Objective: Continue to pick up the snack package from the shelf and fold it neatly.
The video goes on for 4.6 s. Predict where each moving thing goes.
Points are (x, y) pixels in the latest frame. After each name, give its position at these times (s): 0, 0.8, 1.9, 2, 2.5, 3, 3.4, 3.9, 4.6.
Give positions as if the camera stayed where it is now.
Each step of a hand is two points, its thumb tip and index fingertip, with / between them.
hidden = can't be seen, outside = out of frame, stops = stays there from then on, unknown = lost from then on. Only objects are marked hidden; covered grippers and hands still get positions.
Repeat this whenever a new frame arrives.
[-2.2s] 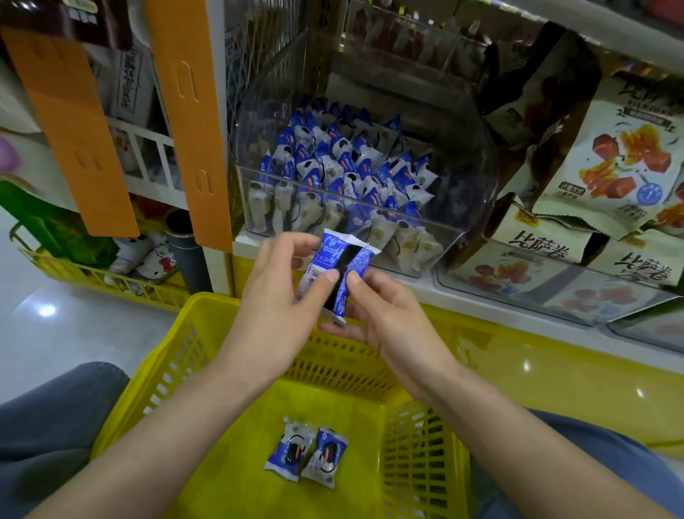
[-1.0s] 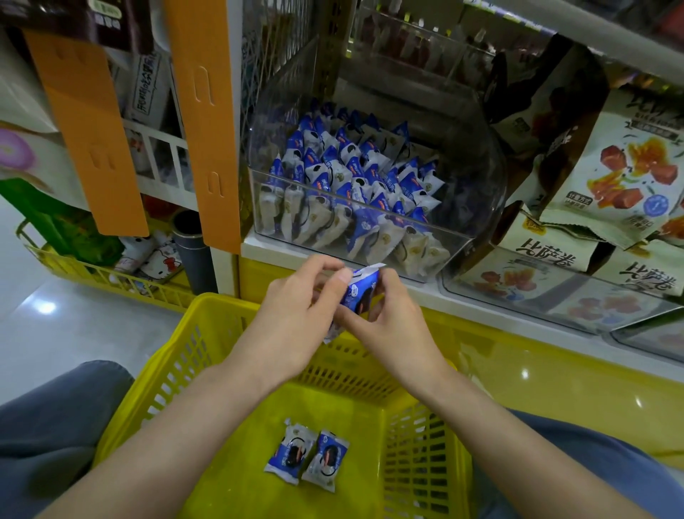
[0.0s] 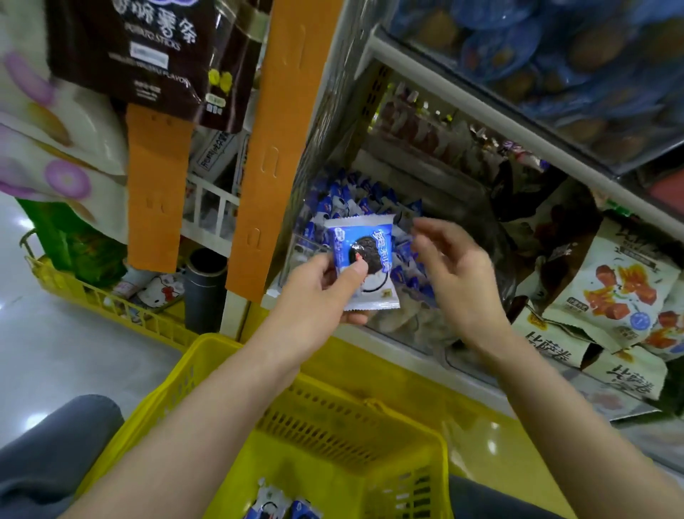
blue and white cookie packet: (363, 262) (346, 228) (379, 223) (387, 240) (419, 217) (409, 216) (412, 211) hidden hidden
blue and white cookie packet: hidden (410, 226) (363, 269) (357, 267) (348, 262) (353, 270) (359, 275) (373, 336) (361, 384)
left hand: (363, 257)/(373, 259) (346, 219)/(350, 226) (392, 265)/(386, 246) (381, 260)/(371, 243) (368, 248)/(359, 236) (372, 256)/(361, 242) (374, 259)/(366, 255) (375, 321)/(383, 308) (368, 347)/(367, 356)
right hand: (415, 239)/(407, 219) (410, 225)/(416, 237) (383, 260)/(370, 252) (392, 243)/(381, 244) (421, 221)/(428, 222) (404, 224)/(407, 227) (405, 208)/(404, 232) (392, 304)/(392, 283) (373, 350)/(371, 355)

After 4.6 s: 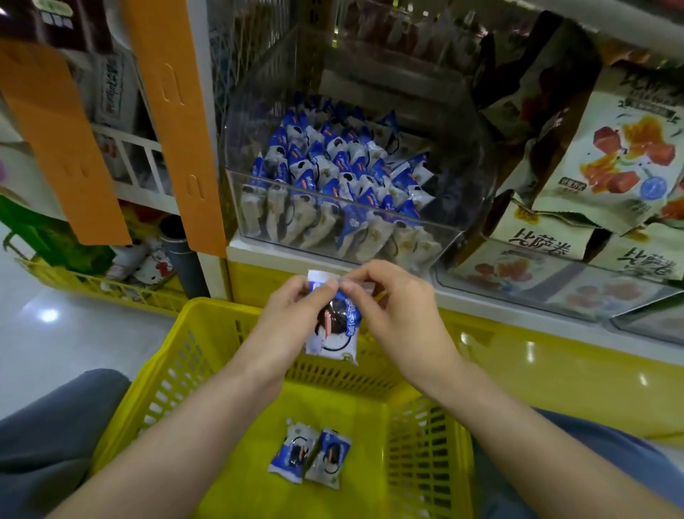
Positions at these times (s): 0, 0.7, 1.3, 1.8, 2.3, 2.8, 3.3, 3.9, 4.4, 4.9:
blue and white cookie packet: (335, 318) (329, 284) (319, 293) (326, 328) (318, 261) (335, 269) (336, 284) (337, 290) (324, 277) (320, 198)
left hand: (337, 279)/(340, 289) (309, 266)/(314, 268) (310, 255)/(312, 270) (324, 276)/(329, 294) (299, 235)/(335, 260) (328, 264)/(321, 232) (315, 277)/(334, 263) (322, 290)/(336, 271) (327, 265)/(335, 264) (332, 206)/(330, 183)
right hand: (342, 281)/(339, 287) (319, 311)/(335, 278) (321, 287)/(325, 278) (326, 288)/(329, 293) (345, 277)/(341, 273) (343, 276)/(330, 276) (330, 282)/(335, 262) (331, 281)/(338, 262) (309, 307)/(327, 262) (350, 172)/(339, 179)

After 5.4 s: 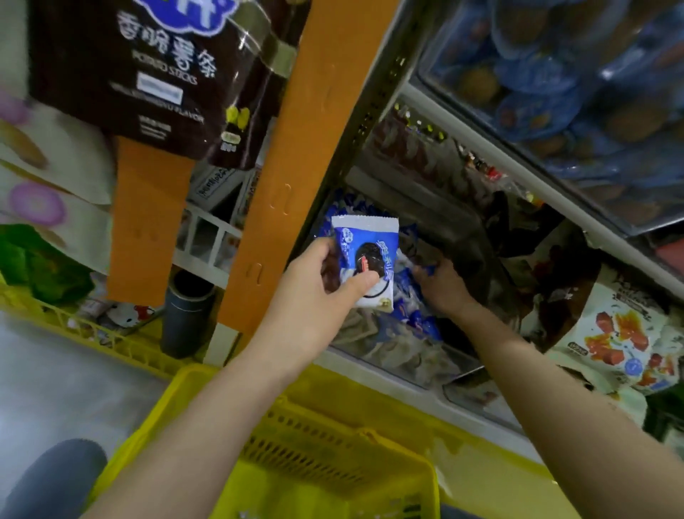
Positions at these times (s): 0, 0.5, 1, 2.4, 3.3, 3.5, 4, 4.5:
blue and white cookie packet: (367, 263) (356, 262) (370, 275) (403, 278) (413, 255) (412, 255) hidden hidden
blue and white cookie packet: hidden hidden (431, 245) (351, 302) (353, 296) (359, 302) (388, 357) (375, 413)
left hand: (378, 268)/(371, 251) (365, 265)/(351, 240) (382, 273)/(371, 254) (372, 287)/(376, 274) (367, 280)/(366, 261) (373, 286)/(373, 274) (399, 333)/(408, 327) (384, 364)/(388, 378)
right hand: (412, 263)/(432, 258) (415, 255)/(424, 272) (440, 229)/(441, 231) (414, 276)/(400, 268) (411, 260)/(410, 259) (418, 250)/(410, 260) (416, 316)/(402, 302) (389, 371)/(392, 383)

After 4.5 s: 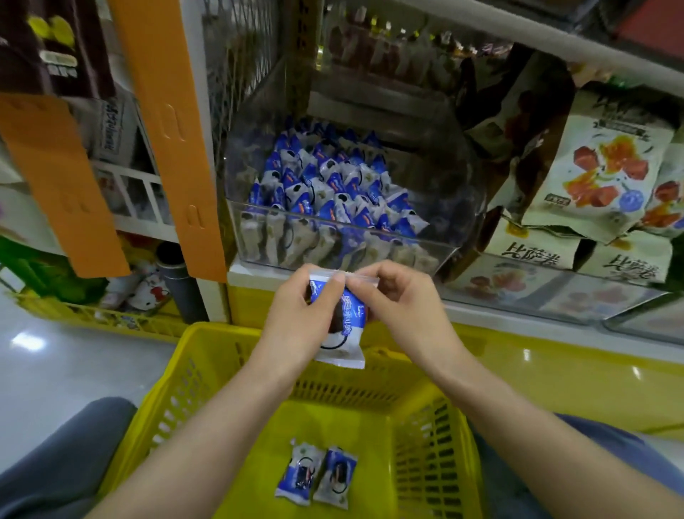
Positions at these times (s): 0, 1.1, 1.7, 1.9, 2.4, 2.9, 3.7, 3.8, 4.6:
blue and white cookie packet: (339, 319) (350, 283) (350, 336) (350, 343) (357, 274) (361, 293) (359, 307) (358, 308) (337, 273)
left hand: (341, 271)/(347, 284) (336, 256)/(342, 247) (355, 287)/(349, 309) (353, 286)/(349, 312) (323, 255)/(361, 286) (347, 279)/(368, 275) (344, 290)/(346, 283) (340, 289)/(345, 284) (334, 253)/(349, 249)
right hand: (347, 277)/(346, 286) (358, 309)/(355, 290) (359, 300)/(357, 302) (356, 300)/(359, 305) (383, 289)/(381, 282) (381, 278)/(353, 281) (351, 304)/(352, 290) (349, 306)/(350, 293) (345, 292)/(346, 266)

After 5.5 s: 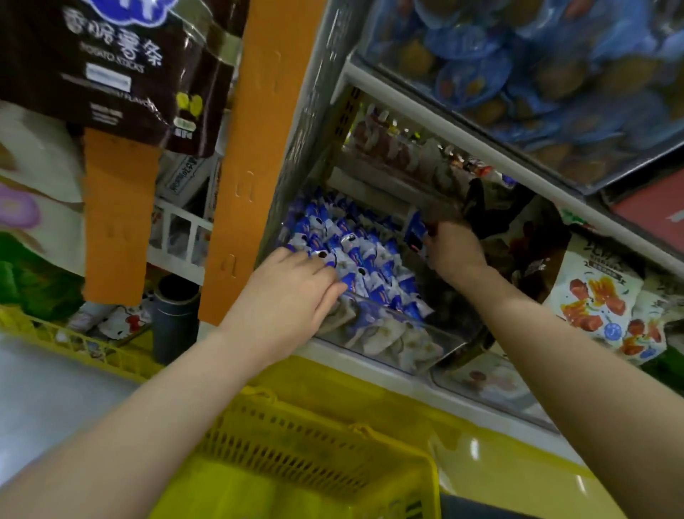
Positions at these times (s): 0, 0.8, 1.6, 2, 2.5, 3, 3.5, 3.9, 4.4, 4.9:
blue and white cookie packet: hidden hidden (344, 187) (381, 246) (354, 401) (365, 414) (356, 373) (368, 421) (389, 360) (366, 378)
left hand: (342, 280)/(322, 294) (330, 278)/(318, 289) (333, 282)/(321, 291) (336, 278)/(352, 289) (357, 372)/(359, 367) (362, 367)/(374, 373) (345, 350)/(349, 368) (365, 371)/(360, 401) (341, 343)/(369, 370) (364, 358)/(364, 330)
right hand: (427, 232)/(430, 231) (346, 186)/(339, 188) (350, 167)/(353, 167) (402, 238)/(399, 233) (367, 369)/(359, 368) (376, 374)/(370, 378) (353, 409)/(363, 370) (372, 378)/(370, 387) (415, 359)/(411, 353) (383, 367)/(358, 367)

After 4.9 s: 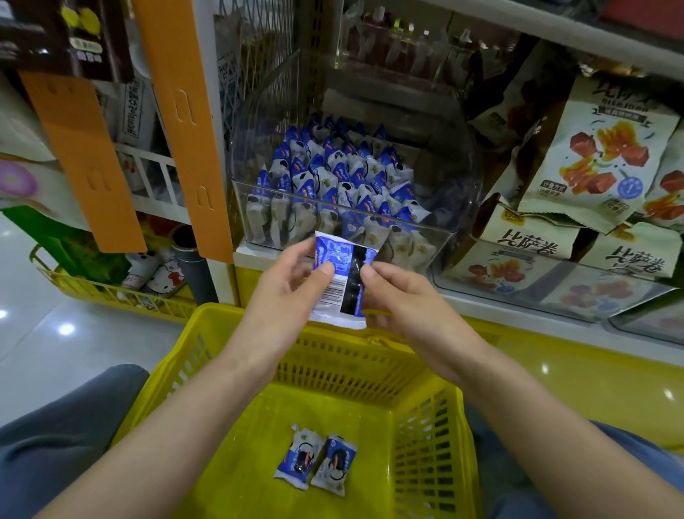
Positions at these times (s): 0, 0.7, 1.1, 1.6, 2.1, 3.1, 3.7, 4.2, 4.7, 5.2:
blue and white cookie packet: (341, 280) (338, 292) (319, 286) (327, 260) (249, 146) (250, 171) (285, 173) (331, 94) (319, 126) (308, 114)
blue and white cookie packet: hidden hidden hidden hidden hidden (323, 92) (228, 181) (216, 164) (223, 156) (241, 169)
left hand: (332, 260)/(333, 235) (332, 272)/(337, 251) (301, 247)/(328, 261) (321, 248)/(333, 240) (244, 137)/(250, 126) (246, 155)/(250, 154) (247, 163)/(267, 147) (232, 149)/(240, 139) (234, 141)/(244, 140) (250, 152)/(260, 146)
right hand: (357, 268)/(335, 272) (334, 284)/(330, 268) (316, 294)/(323, 243) (326, 268)/(333, 238) (314, 108)/(312, 101) (345, 87)/(341, 83) (286, 164)/(279, 163) (334, 92)/(339, 110) (316, 132)/(328, 133) (313, 84)/(316, 93)

